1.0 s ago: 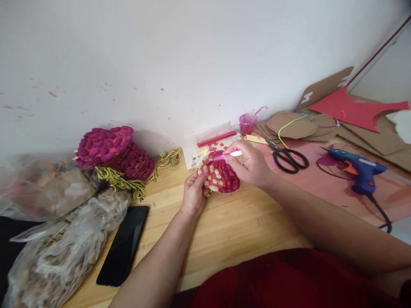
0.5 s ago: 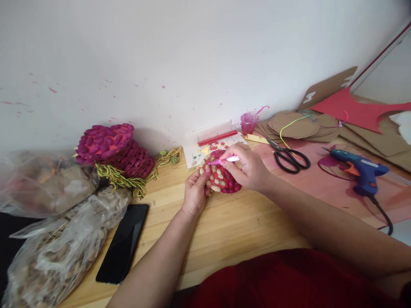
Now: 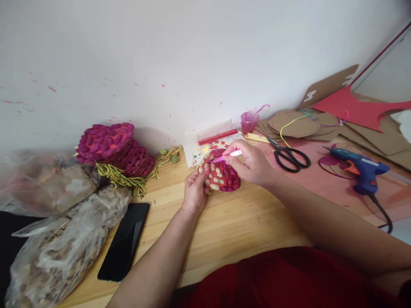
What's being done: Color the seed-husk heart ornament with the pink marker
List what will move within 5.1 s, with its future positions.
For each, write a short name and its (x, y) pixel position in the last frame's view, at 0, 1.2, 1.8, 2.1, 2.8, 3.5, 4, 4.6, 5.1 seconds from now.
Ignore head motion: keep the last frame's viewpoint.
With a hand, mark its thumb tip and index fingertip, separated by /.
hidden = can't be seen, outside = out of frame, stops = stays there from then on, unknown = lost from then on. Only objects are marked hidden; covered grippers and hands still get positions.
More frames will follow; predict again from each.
pink and white marker: (227, 156) (229, 152) (234, 148) (233, 148) (228, 154) (227, 156) (228, 154) (227, 155) (229, 153)
right hand: (225, 157)/(227, 158) (228, 152)/(230, 153) (231, 149)/(232, 150) (231, 149)/(233, 149) (227, 153)/(228, 153) (227, 155)/(228, 155) (228, 154)/(228, 154) (226, 155)/(227, 156) (228, 153)/(229, 153)

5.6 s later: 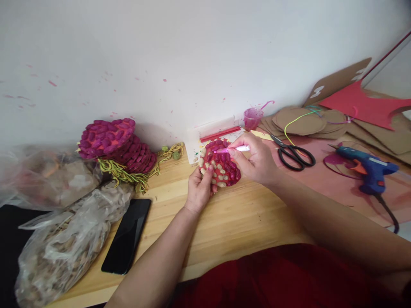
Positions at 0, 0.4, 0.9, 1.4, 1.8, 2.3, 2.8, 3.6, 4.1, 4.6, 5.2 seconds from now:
magenta seed-husk heart ornament: (220, 165) (220, 164) (215, 160) stops
pink and white marker: (231, 150) (231, 152) (232, 155) (234, 153) (233, 153) (233, 158) (234, 157) (233, 157) (228, 164) (232, 157) (232, 157)
right hand: (231, 150)/(231, 152) (229, 153)/(230, 154) (231, 155)/(232, 155) (231, 152)/(231, 151) (229, 156)/(231, 153) (230, 159)/(231, 160) (229, 160)/(231, 160) (230, 160)/(232, 160) (225, 168)/(227, 168) (228, 162)/(230, 161) (229, 160)/(230, 160)

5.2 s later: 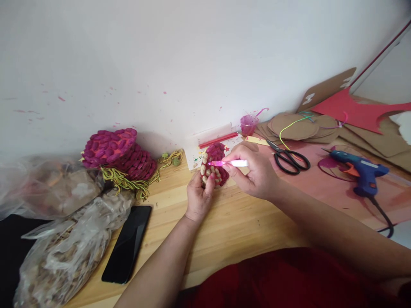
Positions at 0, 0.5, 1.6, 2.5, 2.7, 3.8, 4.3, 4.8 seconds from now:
pink and white marker: (227, 163) (231, 154) (231, 158) (226, 167) (227, 164) (256, 126) (255, 110) (252, 113)
right hand: (225, 166)/(226, 166) (230, 157)/(230, 156) (230, 157)/(231, 159) (221, 169)/(218, 169) (221, 168)/(221, 165) (254, 121)/(255, 121) (250, 111)/(253, 111) (247, 114)/(249, 115)

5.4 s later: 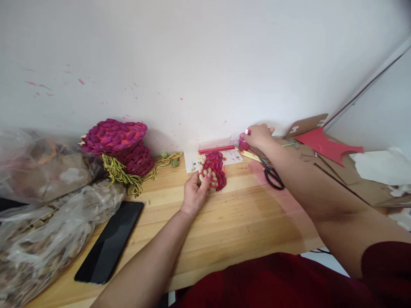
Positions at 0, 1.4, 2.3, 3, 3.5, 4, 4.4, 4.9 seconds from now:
pink and white marker: (246, 134) (233, 160) (231, 167) (236, 161) (234, 158) (231, 166) (236, 157) (236, 157)
left hand: (209, 174)/(206, 181) (211, 178)/(209, 185) (214, 180)/(212, 188) (214, 180)/(213, 184) (212, 179)/(212, 182) (213, 181)/(213, 186) (213, 179)/(214, 179) (209, 174)/(210, 172)
right hand: (242, 134)/(247, 137) (231, 159)/(234, 160) (226, 166)/(230, 167) (232, 158)/(236, 161) (232, 155)/(236, 158) (225, 166)/(230, 167) (232, 155)/(238, 157) (233, 155)/(237, 158)

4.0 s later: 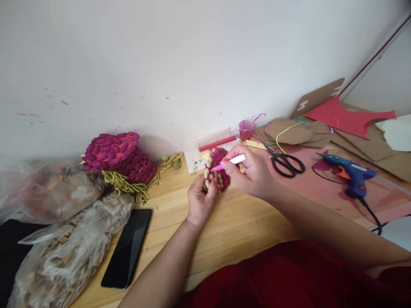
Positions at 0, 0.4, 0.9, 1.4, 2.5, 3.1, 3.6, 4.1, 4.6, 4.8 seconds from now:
pink and white marker: (228, 163) (233, 153) (233, 153) (232, 155) (233, 153) (230, 156) stops
left hand: (215, 179)/(216, 184) (214, 178)/(216, 177) (209, 173)/(211, 170) stops
right hand: (222, 165)/(228, 165) (229, 151)/(235, 153) (230, 151)/(235, 153) (228, 155)/(232, 156) (229, 152)/(233, 153) (228, 154)/(232, 156) (227, 156)/(229, 158) stops

